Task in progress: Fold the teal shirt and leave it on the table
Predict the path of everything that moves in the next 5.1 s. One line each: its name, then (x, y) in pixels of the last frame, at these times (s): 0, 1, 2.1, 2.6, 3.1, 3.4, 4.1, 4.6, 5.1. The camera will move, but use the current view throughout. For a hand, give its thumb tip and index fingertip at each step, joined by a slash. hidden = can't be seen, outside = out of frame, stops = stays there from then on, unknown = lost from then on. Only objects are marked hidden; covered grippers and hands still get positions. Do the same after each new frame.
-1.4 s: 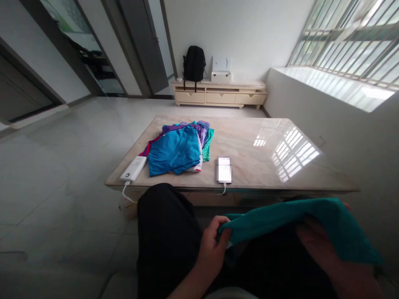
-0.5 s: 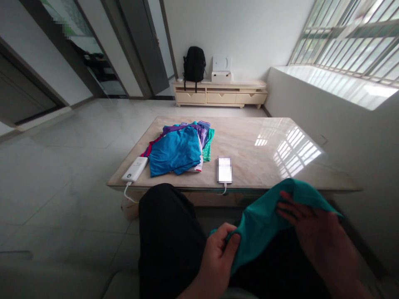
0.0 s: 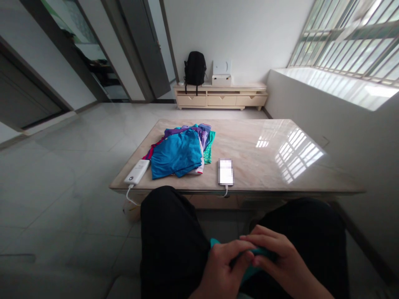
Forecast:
teal shirt: (252, 262) (250, 247) (259, 232) (265, 229) (260, 229) (257, 229) (260, 232) (254, 263) (255, 272)
left hand: (253, 255)/(258, 258) (242, 255)/(246, 251) (222, 229)/(222, 233) (213, 238)/(220, 232) (203, 223)/(211, 227) (204, 220)/(213, 221) (211, 222)/(220, 230) (251, 257)/(261, 260) (258, 266)/(262, 263)
right hand: (250, 264)/(239, 241) (262, 237)/(259, 239) (290, 212)/(288, 209) (300, 209)/(298, 208) (304, 214)/(301, 212) (303, 216)/(297, 216) (307, 229)/(300, 232) (262, 254)/(258, 254) (252, 261)/(258, 262)

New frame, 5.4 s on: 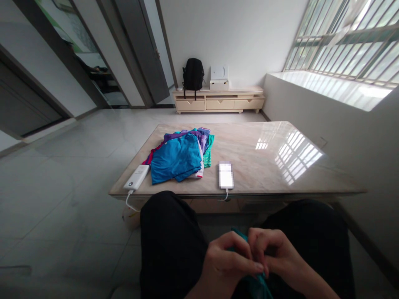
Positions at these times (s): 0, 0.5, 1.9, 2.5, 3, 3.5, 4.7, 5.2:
teal shirt: (257, 282) (258, 281) (238, 232) (249, 232) (253, 232) (254, 224) (258, 145) (253, 156)
left hand: (260, 274)/(263, 271) (263, 272)/(263, 266) (237, 239)/(235, 235) (229, 220)/(230, 219) (233, 228)/(239, 221) (229, 213)/(230, 213) (263, 93)/(259, 93) (251, 109)/(250, 106)
right hand: (256, 271)/(262, 270) (253, 264)/(261, 264) (239, 245)/(235, 235) (276, 232)/(275, 238) unknown

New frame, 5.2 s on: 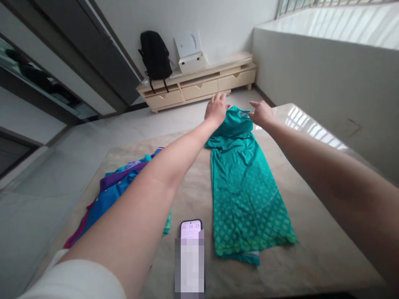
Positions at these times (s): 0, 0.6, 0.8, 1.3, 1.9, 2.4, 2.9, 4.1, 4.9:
teal shirt: (244, 184) (246, 198) (249, 201) (248, 200) (245, 216) (245, 238) (250, 277) (246, 261) (254, 251)
left hand: (229, 107)/(227, 100) (223, 155)/(215, 144) (213, 153)/(212, 147) (249, 262)/(245, 232) (223, 296)/(240, 284) outside outside outside/(206, 294) (201, 221)/(195, 226)
right hand: (249, 114)/(250, 103) (244, 166)/(246, 153) (246, 168)/(249, 156) (262, 169)/(259, 159) outside/(280, 268) outside/(262, 291) outside outside (345, 242)/(341, 232)

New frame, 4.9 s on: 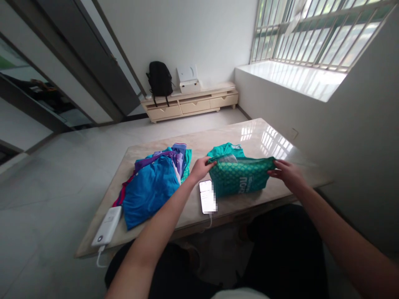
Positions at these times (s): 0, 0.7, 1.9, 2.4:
teal shirt: (240, 173) (231, 163) (245, 174) (244, 174)
left hand: (217, 162)/(213, 167) (220, 185)/(224, 181) (240, 172)/(236, 164) (243, 186)/(238, 175)
right hand: (270, 161)/(271, 161) (244, 182)/(242, 178) (247, 158)/(244, 153) (249, 173)/(250, 164)

